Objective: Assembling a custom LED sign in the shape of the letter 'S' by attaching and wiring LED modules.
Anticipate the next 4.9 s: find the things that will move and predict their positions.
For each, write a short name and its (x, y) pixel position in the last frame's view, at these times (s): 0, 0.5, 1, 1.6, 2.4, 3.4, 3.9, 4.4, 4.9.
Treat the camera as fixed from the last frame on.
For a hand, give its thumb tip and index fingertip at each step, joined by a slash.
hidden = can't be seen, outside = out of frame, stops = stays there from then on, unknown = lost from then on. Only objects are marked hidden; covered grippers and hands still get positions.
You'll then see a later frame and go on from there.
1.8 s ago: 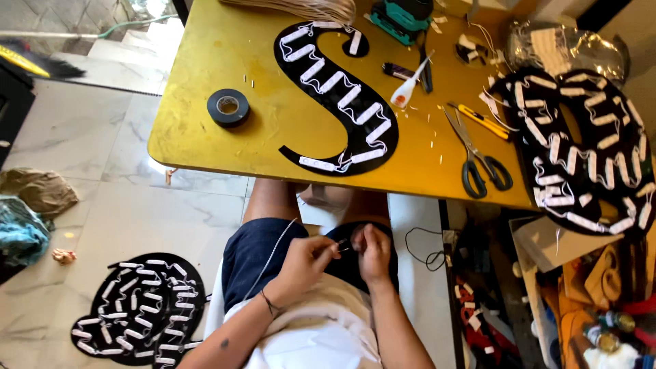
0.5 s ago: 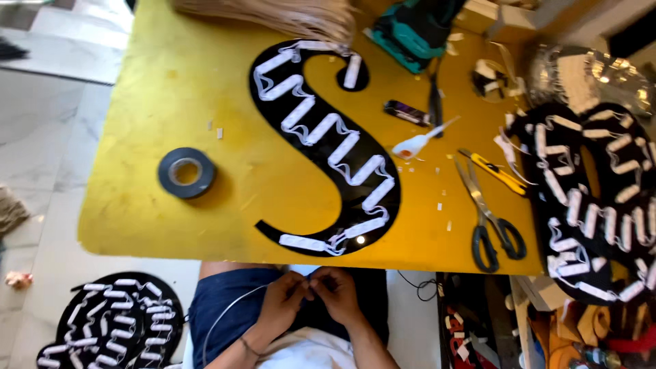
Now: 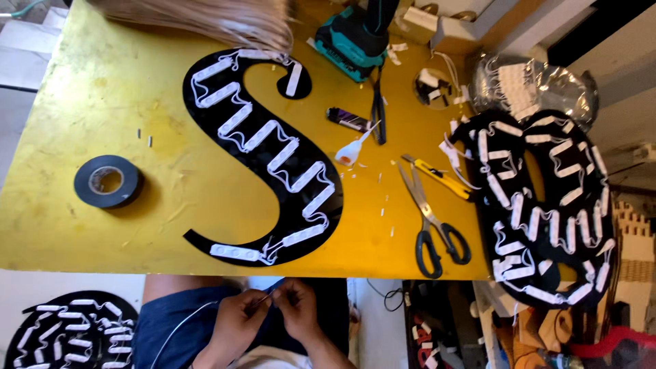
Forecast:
white two-core wire: (205, 305) (193, 306) (219, 339) outside (260, 256) (266, 266) (271, 266) (272, 265) (266, 268)
black heat-shrink tube: hidden hidden hidden hidden hidden (419, 116) (281, 243) (271, 245) (266, 250)
left hand: (268, 301)/(269, 305) (266, 300)/(271, 303) (214, 308)/(210, 313) (224, 259)/(223, 258) (264, 252)/(268, 253) (267, 249)/(265, 252) (277, 253)/(266, 253) stops
right hand: (275, 289)/(278, 297) (303, 287)/(298, 293) (484, 126)/(478, 131) (446, 94)/(464, 93) (459, 97)/(475, 88) (426, 123)/(420, 116) (280, 242)/(282, 235) (274, 243)/(275, 238) (267, 244)/(268, 239)

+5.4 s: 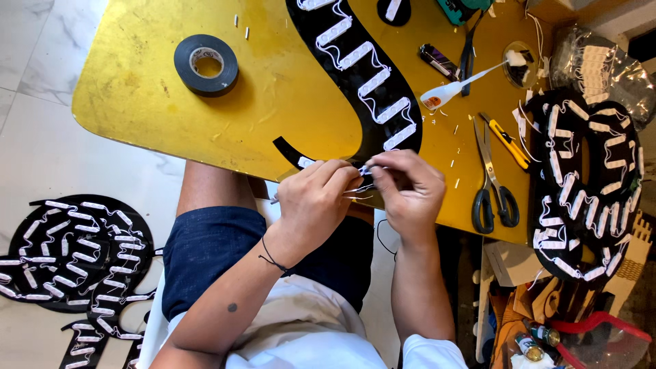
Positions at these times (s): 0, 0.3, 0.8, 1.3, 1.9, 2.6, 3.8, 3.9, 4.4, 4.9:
white two-core wire: (357, 190) (353, 181) (336, 239) (348, 285) (346, 305) (349, 307) (350, 303) (350, 304) (334, 303) (340, 318)
black heat-shrink tube: (367, 170) hidden hidden hidden (387, 305) (384, 310) (373, 313) (370, 312) (353, 294) (322, 318)
left hand: (357, 177)/(354, 176) (363, 189)/(356, 175) (330, 248)/(336, 238) (342, 285)/(344, 282) (343, 309)/(341, 312) (348, 311)/(346, 312) (346, 306)/(346, 306) (347, 307)/(347, 307) (346, 308)/(346, 308) (352, 315)/(349, 315)
right hand: (373, 163)/(375, 159) (409, 160)/(413, 155) (364, 240)/(367, 223) (357, 291)/(357, 283) (394, 313)/(400, 297) (390, 316)/(395, 300) (373, 320)/(382, 307) (372, 320)/(381, 306) (372, 324)/(375, 282) (359, 325)/(354, 312)

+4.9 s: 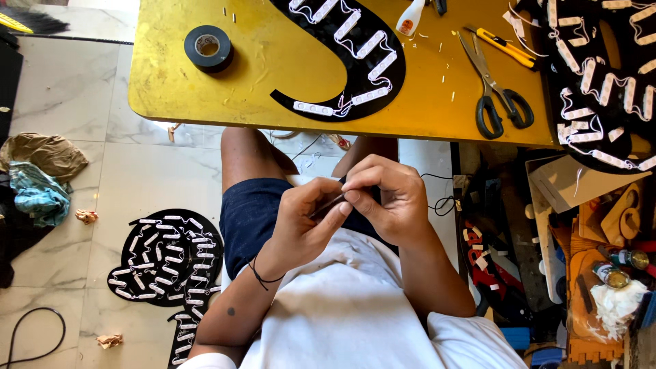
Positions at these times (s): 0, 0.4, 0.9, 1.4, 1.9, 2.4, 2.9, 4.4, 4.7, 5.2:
white two-core wire: (334, 200) (347, 189) (345, 183) (332, 146) (330, 99) (319, 105) (311, 108) (328, 151) (330, 153) (348, 170)
black heat-shrink tube: hidden hidden hidden hidden hidden hidden hidden hidden outside (386, 148)
left hand: (348, 201)/(347, 204) (342, 192)/(346, 202) (339, 188)/(346, 191) (324, 157)/(326, 155) (319, 99)/(318, 100) (311, 105)/(313, 106) (303, 109)/(304, 109) (326, 155)/(329, 157) (330, 156)/(332, 158) (338, 178)/(343, 181)
right hand: (344, 193)/(342, 189) (358, 176)/(357, 178) (354, 172)/(354, 175) (453, 50)/(453, 48) outside outside outside outside outside (383, 149)/(390, 142)

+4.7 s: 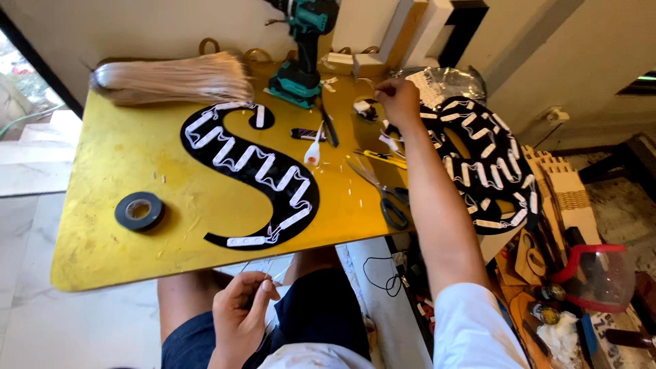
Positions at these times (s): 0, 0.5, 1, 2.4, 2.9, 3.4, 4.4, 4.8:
white two-core wire: (269, 279) (283, 297) (294, 355) (302, 358) (303, 355) (304, 356) (296, 360) (305, 352)
black heat-shrink tube: (378, 90) (311, 271) (326, 328) (323, 340) (324, 342) (319, 343) (307, 352) (299, 354)
left hand: (269, 282)/(271, 282) (276, 307)/(281, 309) (283, 364)/(288, 365) (292, 368)/outside (294, 366)/(299, 367) (297, 363)/(300, 367) (304, 361)/(302, 353) (298, 358)/(307, 358)
right hand: (375, 93)/(375, 89) (309, 272)/(314, 264) (329, 332)/(335, 321) (329, 344)/(332, 335) (328, 346)/(330, 337) (319, 346)/(323, 338) (308, 359)/(308, 333) (311, 335)/(313, 334)

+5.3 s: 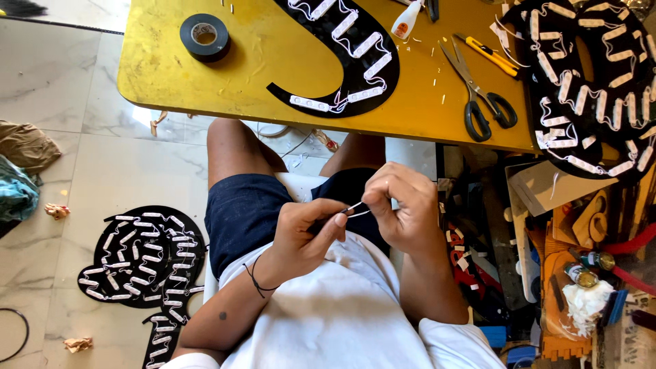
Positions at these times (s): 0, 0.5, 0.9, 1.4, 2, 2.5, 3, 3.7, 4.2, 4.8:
white two-core wire: (353, 210) (339, 181) (336, 155) (319, 111) (322, 105) (332, 109) (336, 111) (334, 113) (332, 103) (332, 103)
black heat-shrink tube: (343, 212) (334, 177) hidden hidden hidden hidden hidden hidden hidden hidden
left hand: (342, 214)/(351, 215) (328, 185)/(338, 180) (327, 149)/(337, 154) (315, 107)/(321, 111) (315, 106)/(318, 101) (329, 113)/(332, 109) (334, 116)/(337, 110) (327, 112)/(331, 108) (326, 105)/(328, 105) (324, 102)/(329, 99)
right hand: (363, 191)/(364, 201) (347, 175)/(344, 179) (345, 146)/(342, 150) (365, 99)/(365, 101) (331, 105)/(330, 103) (334, 109)/(336, 107) (342, 106)/(342, 111) (343, 104)/(343, 111) (339, 103)/(338, 105) (337, 106)/(337, 103)

